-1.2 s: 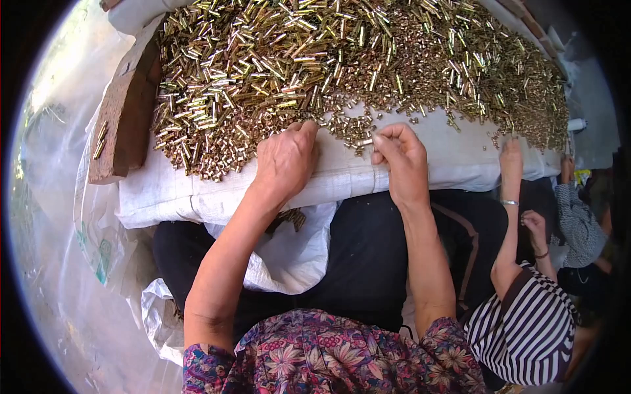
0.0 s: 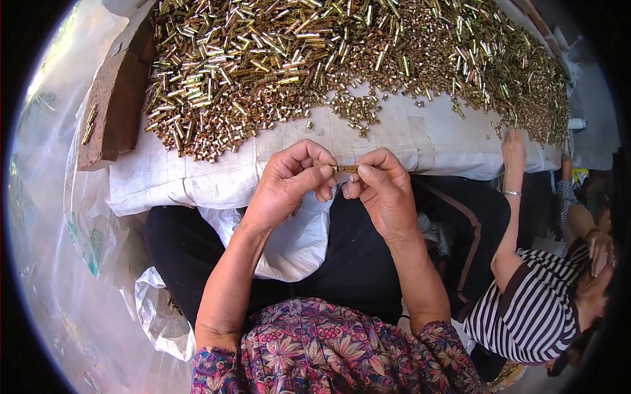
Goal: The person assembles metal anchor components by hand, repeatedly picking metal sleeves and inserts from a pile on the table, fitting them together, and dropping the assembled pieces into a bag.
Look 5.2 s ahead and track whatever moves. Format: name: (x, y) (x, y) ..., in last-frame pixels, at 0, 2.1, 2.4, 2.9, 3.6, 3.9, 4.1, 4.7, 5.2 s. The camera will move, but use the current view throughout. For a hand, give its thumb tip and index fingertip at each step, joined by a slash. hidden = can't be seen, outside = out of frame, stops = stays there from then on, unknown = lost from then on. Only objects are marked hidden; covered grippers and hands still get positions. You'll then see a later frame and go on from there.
brass anchor sleeve: hidden hidden hidden (345, 155) (333, 166) (334, 201) (332, 205) hidden hidden
left hand: (326, 164)/(330, 164) (315, 132)/(303, 126) (308, 139)/(303, 137) (317, 147)/(320, 148) (325, 168)/(325, 165) (329, 202)/(323, 196) (327, 212)/(322, 204) (320, 113)/(321, 108) (322, 106)/(321, 101)
right hand: (364, 168)/(362, 165) (373, 60)/(385, 57) (371, 114)/(368, 113) (354, 157)/(351, 156) (352, 161)/(348, 165) (346, 187)/(344, 191) (341, 197)/(342, 202) (369, 117)/(368, 121) (373, 58)/(383, 58)

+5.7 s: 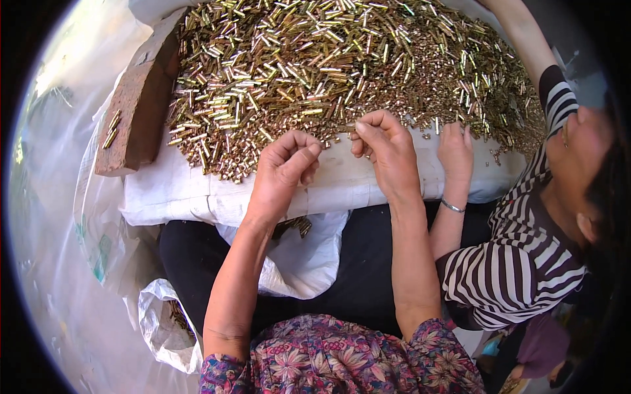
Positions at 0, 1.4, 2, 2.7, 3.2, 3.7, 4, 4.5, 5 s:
brass anchor sleeve: (354, 136) (335, 170) (341, 197) hidden hidden hidden hidden hidden hidden
left hand: (316, 148)/(319, 152) (314, 162)/(315, 165) (331, 195)/(328, 195) (329, 173)/(319, 152) (357, 74)/(349, 34) (346, 82)/(346, 55) (349, 94)/(355, 68) (353, 113)/(369, 87) (353, 139)/(370, 104)
right hand: (361, 123)/(359, 123) (351, 167)/(350, 169) (351, 192)/(349, 194) (360, 26)/(387, 6) (348, 12)/outside (350, 43)/(354, 30) (365, 57)/(372, 47) (379, 93)/(387, 80) (394, 122)/(411, 100)

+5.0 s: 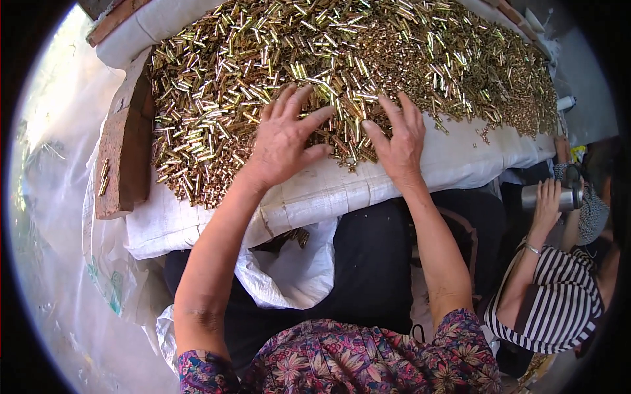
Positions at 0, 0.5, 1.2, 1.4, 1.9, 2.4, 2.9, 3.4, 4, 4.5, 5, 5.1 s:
brass anchor sleeve: hidden hidden (402, 135) (402, 135) (404, 135) (391, 143) (326, 176) (301, 198) (292, 227) (288, 244) (290, 260) (287, 267)
small metal cone insert: hidden hidden hidden hidden hidden hidden hidden hidden (251, 226) (283, 243) hidden hidden
left hand: (325, 149)/(336, 110) (336, 145)/(336, 112) (265, 139)/(265, 109) (283, 132)/(289, 103) (361, 140)/(355, 121) (263, 153)/(257, 143) (222, 227)/(217, 225) (231, 210)/(217, 211) (246, 228)/(249, 223) (276, 244)/(277, 243) (280, 259)/(282, 254) (278, 268)/(283, 258)
right hand: (365, 123)/(379, 97) (351, 116)/(373, 100) (274, 114)/(288, 98) (308, 126)/(317, 107) (402, 139)/(402, 129) (390, 145)/(392, 142) (336, 174)/(337, 172) (310, 191)/(314, 187) (307, 221)/(302, 218) (305, 236)/(300, 233) (306, 250)/(302, 250) (303, 257)/(299, 258)

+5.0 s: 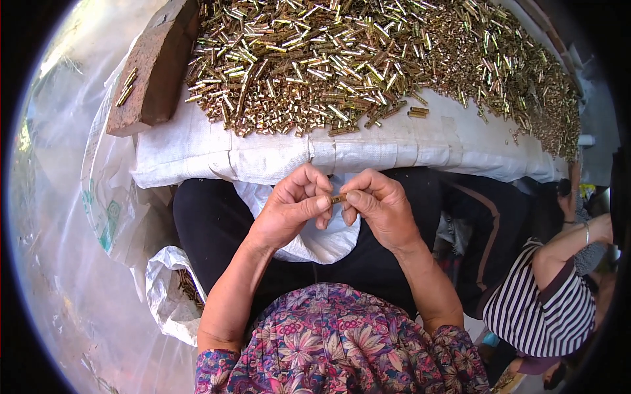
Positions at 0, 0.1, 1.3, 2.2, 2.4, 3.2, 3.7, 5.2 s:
brass anchor sleeve: (344, 130) (344, 130) hidden (342, 172) (346, 181) hidden hidden hidden
left hand: (326, 197)/(326, 193) (324, 205)/(329, 197) (297, 143)/(292, 144) (326, 170)/(326, 172) (330, 178)/(330, 177) (310, 158)/(300, 155) (311, 137)/(297, 133) (324, 158)/(328, 158)
right hand: (353, 193)/(346, 193) (349, 200)/(343, 201) (350, 134)/(344, 124) (359, 171)/(355, 169) (362, 180)/(358, 178) (348, 143)/(351, 136) (325, 110)/(325, 105) (362, 162)/(358, 161)

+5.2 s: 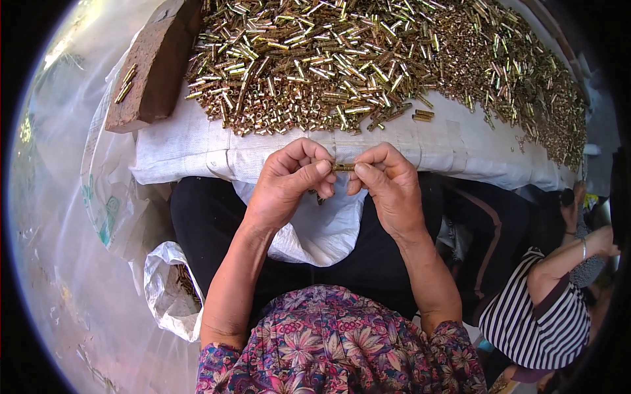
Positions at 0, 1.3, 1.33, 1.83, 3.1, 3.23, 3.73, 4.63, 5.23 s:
brass anchor sleeve: hidden hidden hidden hidden (346, 163) (347, 166) (345, 206) hidden hidden
left hand: (323, 161)/(327, 161) (297, 150)/(288, 145) (296, 145)/(287, 139) (313, 129)/(296, 127) (328, 163)/(330, 160) (330, 167)/(331, 166) (333, 211)/(330, 206) (320, 135)/(309, 128) (320, 130)/(307, 126)
right hand: (362, 166)/(358, 165) (364, 122)/(367, 118) (363, 115)/(365, 110) (365, 118)/(355, 100) (366, 159)/(362, 160) (367, 161)/(361, 166) (360, 191)/(355, 200) (345, 119)/(335, 103) (374, 133)/(378, 129)

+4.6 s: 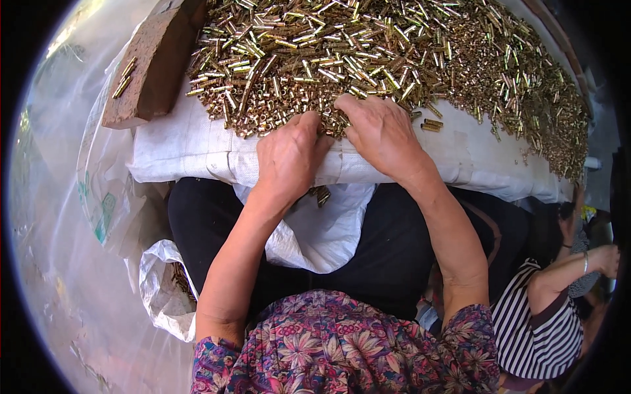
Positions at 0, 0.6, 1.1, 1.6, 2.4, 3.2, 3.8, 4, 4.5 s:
brass anchor sleeve: hidden (372, 148) (362, 163) (357, 171) (362, 190) (354, 217) hidden hidden hidden
small metal cone insert: hidden hidden hidden (344, 171) (350, 189) hidden hidden hidden hidden
left hand: (326, 141)/(315, 133) (327, 135)/(313, 131) (317, 150)/(326, 153) (336, 168)/(338, 165) (340, 185)/(341, 185) (343, 221)/(343, 215) (334, 139)/(323, 132) (334, 135)/(320, 129) (329, 148)/(328, 150)
right hand: (353, 126)/(344, 108) (383, 143)/(388, 139) (380, 157)/(376, 151) (376, 171)/(372, 167) (377, 193)/(372, 187) (373, 212)/(367, 212) (373, 126)/(363, 121) (374, 126)/(366, 124) (371, 149)/(370, 143)

